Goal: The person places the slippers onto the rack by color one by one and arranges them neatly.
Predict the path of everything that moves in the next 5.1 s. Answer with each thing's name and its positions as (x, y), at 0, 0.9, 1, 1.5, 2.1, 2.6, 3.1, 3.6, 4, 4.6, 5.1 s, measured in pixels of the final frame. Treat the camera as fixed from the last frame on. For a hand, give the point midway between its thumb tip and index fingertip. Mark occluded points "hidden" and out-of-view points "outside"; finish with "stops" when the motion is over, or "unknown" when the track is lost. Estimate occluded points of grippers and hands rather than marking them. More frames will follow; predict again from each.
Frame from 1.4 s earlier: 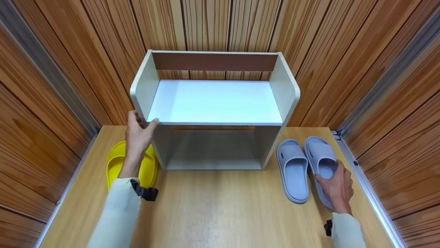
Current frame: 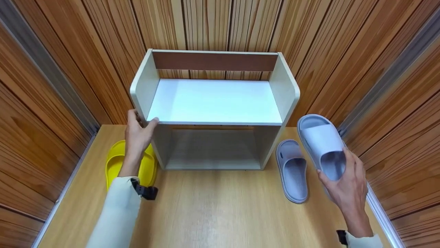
gray slipper (right foot): (327, 157) (318, 159) (317, 160) (301, 157) (285, 148) (274, 137) (264, 126) (262, 119) (260, 114) (258, 108) (256, 106)
right hand: (335, 161) (329, 169) (328, 169) (312, 166) (296, 157) (283, 143) (273, 128) (270, 116) (266, 107) (263, 99) (259, 95)

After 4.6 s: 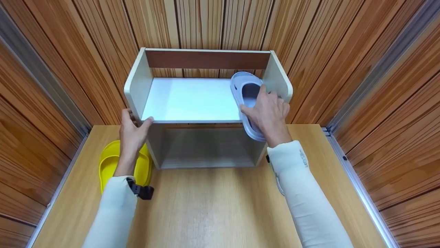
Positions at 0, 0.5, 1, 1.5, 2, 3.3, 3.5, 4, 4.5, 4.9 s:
right hand: (256, 97) (253, 93) (252, 93) (253, 96) (256, 96) (299, 120) (303, 130) (303, 144) (295, 157) (292, 164)

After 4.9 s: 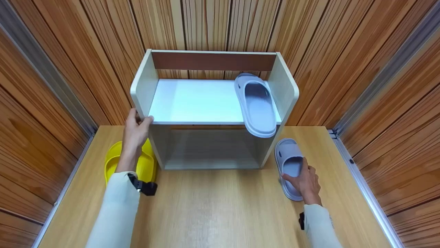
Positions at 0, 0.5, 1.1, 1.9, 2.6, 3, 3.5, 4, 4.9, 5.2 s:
gray slipper (left foot): (291, 169) (293, 169) (292, 168) (297, 172) (308, 161) (312, 155) (318, 153) (321, 150) hidden (301, 143)
right hand: (298, 167) (297, 175) (296, 176) (306, 181) (318, 177) (324, 173) (327, 173) (329, 172) (317, 163) (311, 156)

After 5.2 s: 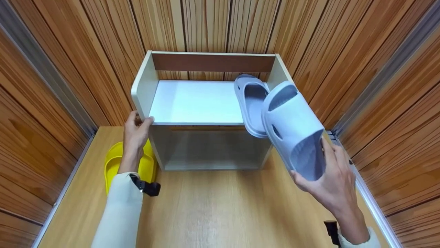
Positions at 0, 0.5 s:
gray slipper (left foot): (298, 138) (282, 129)
right hand: (310, 157) (295, 149)

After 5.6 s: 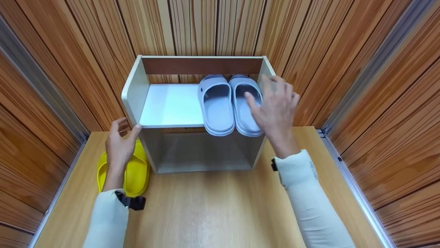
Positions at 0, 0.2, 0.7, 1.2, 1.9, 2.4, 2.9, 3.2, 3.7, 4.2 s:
left hand: (134, 121) (126, 124) (105, 136) (97, 150) (101, 166) (108, 178) (114, 191) (115, 193) (110, 193) (105, 195)
right hand: (258, 84) (271, 83) (283, 91) (278, 97) stops

